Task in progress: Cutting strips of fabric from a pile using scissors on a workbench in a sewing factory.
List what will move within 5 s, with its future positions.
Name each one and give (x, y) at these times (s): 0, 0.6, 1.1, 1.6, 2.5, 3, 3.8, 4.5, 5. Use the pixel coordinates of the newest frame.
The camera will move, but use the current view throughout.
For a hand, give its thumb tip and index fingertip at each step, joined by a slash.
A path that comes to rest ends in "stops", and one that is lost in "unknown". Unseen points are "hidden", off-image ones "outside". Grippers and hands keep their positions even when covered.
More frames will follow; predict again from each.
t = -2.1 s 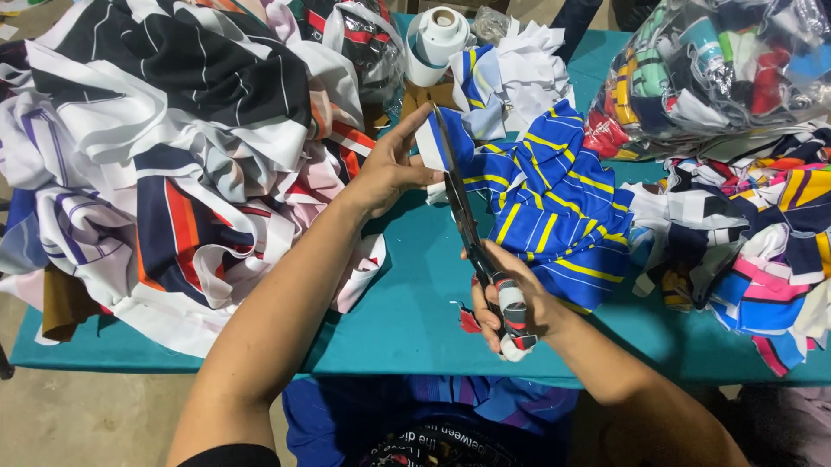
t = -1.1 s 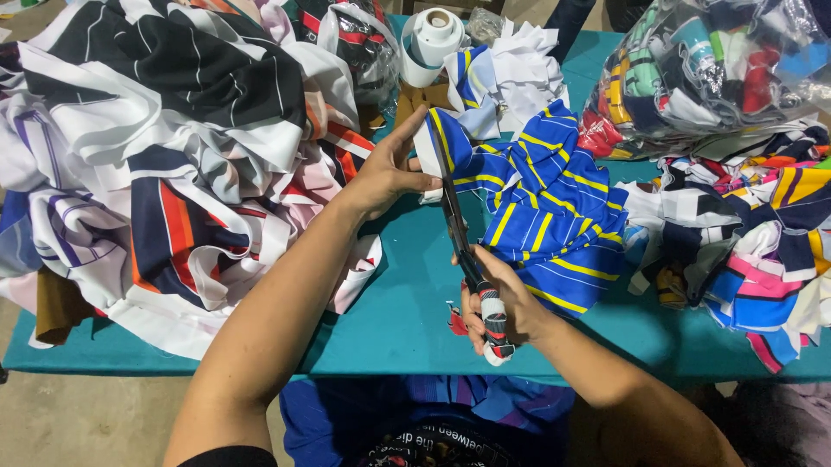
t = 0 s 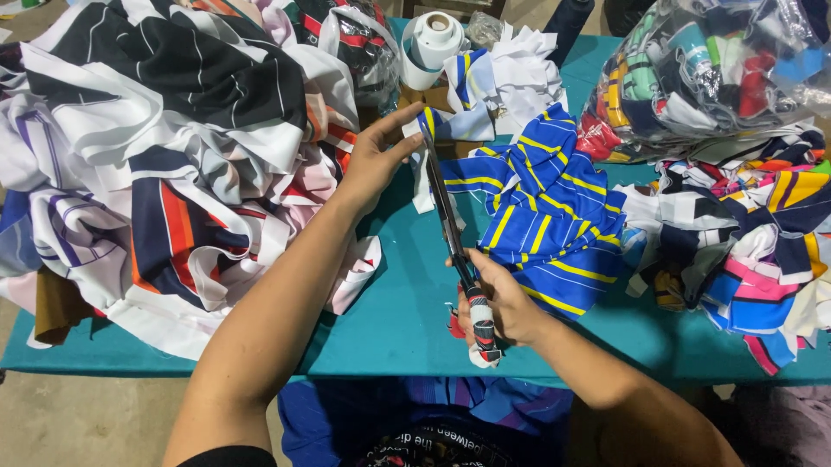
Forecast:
large black scissors with cloth-wrapped handles: (456, 249) (458, 248) (455, 248) (455, 245) (437, 226) (441, 224) (442, 225) (442, 224) (436, 222)
left hand: (422, 136)/(419, 102) (423, 147)/(416, 105) (421, 145)/(410, 99) (419, 149)/(409, 102) (422, 166)/(399, 103) (423, 172)/(400, 104) (421, 172)/(405, 104) (421, 177)/(409, 104) (399, 134)/(405, 121)
right hand: (466, 311)/(445, 260) (466, 308)/(446, 260) (462, 308)/(443, 264) (476, 296)/(441, 261) (441, 271)/(425, 244) (449, 274)/(431, 245) (447, 272)/(428, 240) stops

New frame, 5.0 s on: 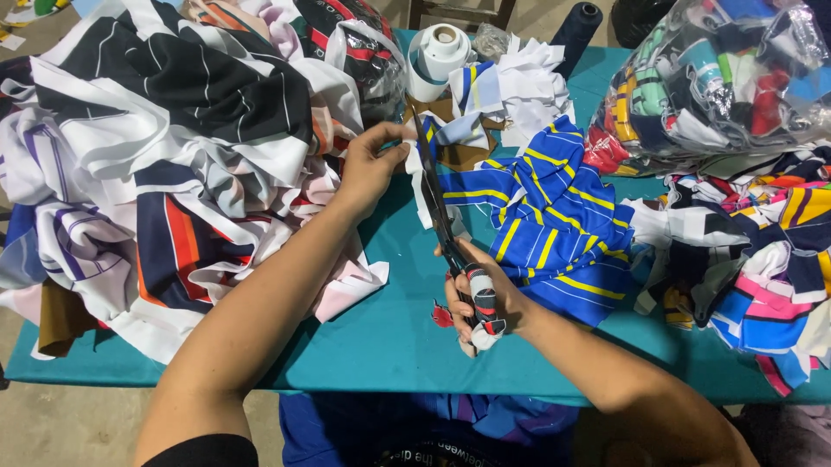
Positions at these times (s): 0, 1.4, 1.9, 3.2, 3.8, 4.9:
left hand: (408, 144)/(414, 132) (395, 139)/(393, 94) (413, 150)/(393, 94) (418, 174)/(394, 98) (418, 176)/(397, 97) (410, 144)/(398, 97)
right hand: (455, 283)/(431, 255) (468, 279)/(432, 239) (475, 270)/(441, 236) (456, 278)/(451, 228) (446, 280)/(444, 231) (445, 284)/(437, 237)

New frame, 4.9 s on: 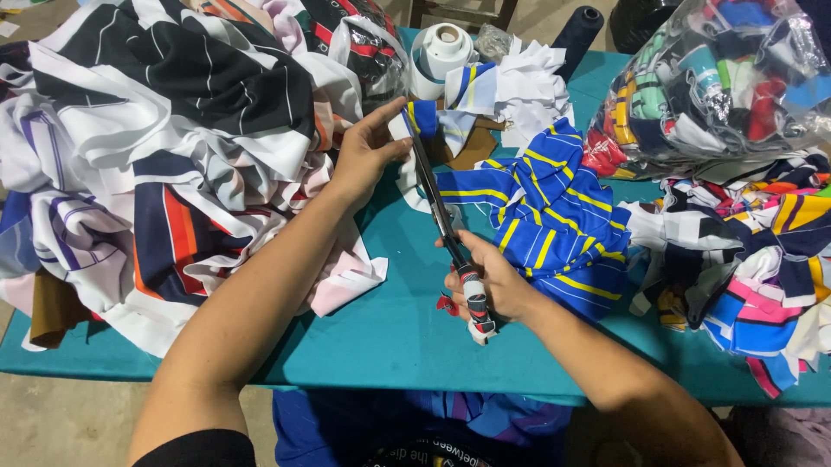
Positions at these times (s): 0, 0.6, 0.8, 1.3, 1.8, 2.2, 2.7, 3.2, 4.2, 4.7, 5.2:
large black scissors with cloth-wrapped handles: (445, 230) (447, 229) (448, 230) (451, 227) (444, 236) (544, 246) (549, 173) (520, 140) (586, 150) (586, 150) (602, 137)
blue fabric with yellow stripes and white edge: (544, 213) (544, 212) (544, 213) (546, 213) (543, 214) (533, 198) (526, 208) (500, 195) (537, 241) (534, 240) (540, 244)
left hand: (411, 143)/(401, 96) (410, 134)/(408, 102) (409, 135)/(406, 102) (416, 157)/(408, 101) (388, 123)/(390, 104) (382, 119)/(394, 117) (447, 191)/(443, 185) (433, 174)/(447, 165) (507, 187)/(536, 167) (503, 226)/(517, 187) (512, 235)/(484, 249)
right hand: (444, 283)/(436, 236) (450, 277)/(442, 234) (450, 280)/(446, 229) (453, 272)/(444, 230) (450, 277)/(434, 241) (613, 287)/(550, 247) (551, 233)/(577, 179) (497, 197)/(522, 166) (553, 167)/(588, 154) (542, 167)/(580, 158) (546, 168)/(581, 165)

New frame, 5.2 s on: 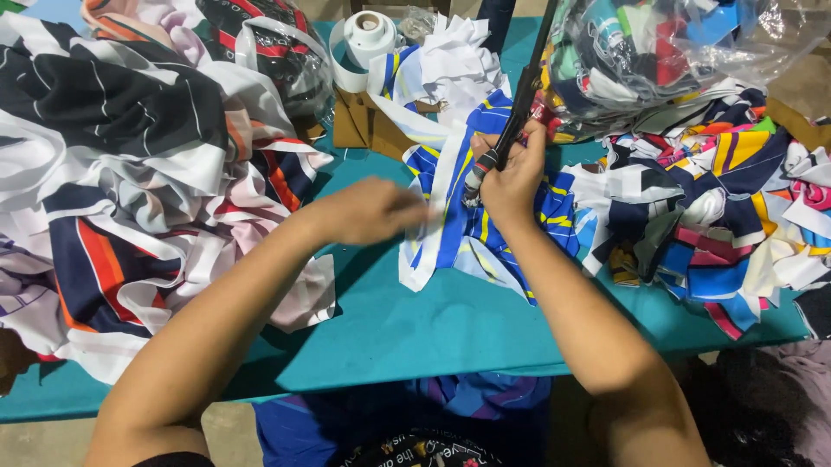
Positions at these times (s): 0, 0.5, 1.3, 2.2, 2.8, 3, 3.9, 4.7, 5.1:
large black scissors with cloth-wrapped handles: (523, 97) (458, 120) (468, 115) (508, 106) (484, 110) (469, 111) (461, 105) (488, 99) (441, 153)
blue fabric with yellow stripes and white edge: (478, 215) (497, 196) (474, 199) (470, 211) (483, 215) (488, 221) (487, 221) (476, 216) (455, 208)
left hand: (441, 210)/(424, 228) (436, 159)/(429, 172) (413, 125)/(395, 178) (445, 184)/(421, 203) (421, 154)/(416, 111) (428, 166)/(428, 121) (413, 141)/(431, 138) (385, 172)/(410, 160) (332, 151)/(351, 134)
right hand: (475, 138)/(508, 129) (438, 176)/(460, 142) (432, 164)/(460, 143) (463, 142)/(494, 124) (451, 150)/(477, 132) (439, 164)/(464, 140) (437, 162)/(459, 137) (453, 157)/(490, 132) (436, 196)/(437, 175)

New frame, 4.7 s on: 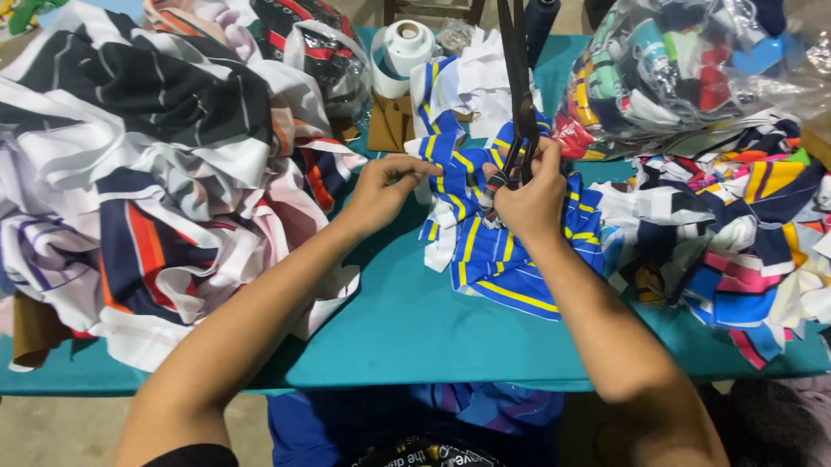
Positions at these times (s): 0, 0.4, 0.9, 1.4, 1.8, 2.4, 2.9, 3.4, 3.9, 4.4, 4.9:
large black scissors with cloth-wrapped handles: (523, 114) (476, 164) (471, 247) (467, 275) (463, 266) (415, 249) (413, 245) stops
blue fabric with yellow stripes and white edge: (504, 227) (486, 218) (496, 197) (502, 202) stops
left hand: (418, 179)/(443, 169) (369, 155)/(389, 140) (384, 157)/(380, 129) (383, 172)/(386, 127) (379, 170)/(378, 122) (373, 172)/(362, 108) (376, 182)/(361, 114) (382, 188)/(362, 106) stops
right hand: (484, 169)/(523, 146) (469, 205)/(469, 185) (509, 288)/(469, 252) (506, 311)/(513, 359) (506, 309)/(515, 359) (444, 296)/(397, 255) (438, 303)/(398, 258) (425, 300)/(406, 254) (420, 303)/(402, 261) (419, 296)/(402, 256) (423, 297)/(404, 242)

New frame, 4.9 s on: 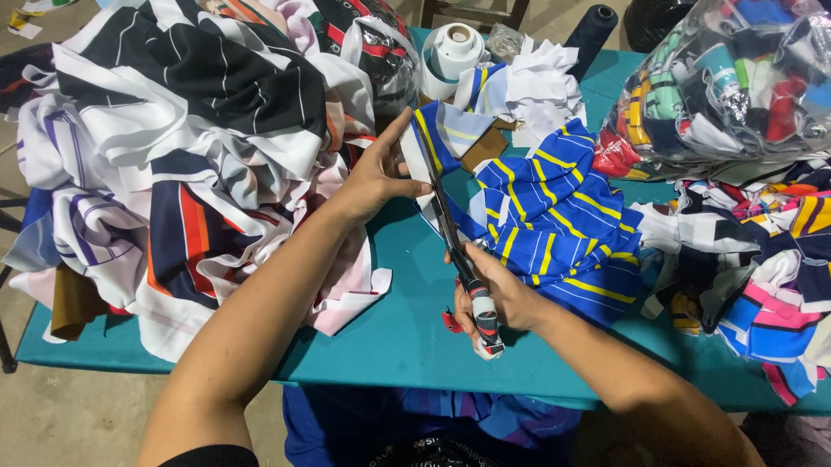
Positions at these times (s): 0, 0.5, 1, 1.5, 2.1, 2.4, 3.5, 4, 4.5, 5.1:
left hand: (426, 197)/(409, 106) (426, 197)/(409, 105) (414, 145)/(410, 101) (417, 159)/(409, 105) (402, 138)/(400, 105) (408, 147)/(396, 97) (431, 181)/(406, 105) (433, 183)/(408, 102) (436, 187)/(412, 105) (437, 194)/(414, 111)
right hand: (457, 306)/(439, 248) (454, 311)/(438, 254) (453, 303)/(442, 246) (459, 306)/(438, 249) (474, 301)/(438, 261) (477, 304)/(442, 261) (460, 298)/(443, 254) (459, 294)/(440, 246) (461, 293)/(445, 244) (455, 298)/(446, 244)

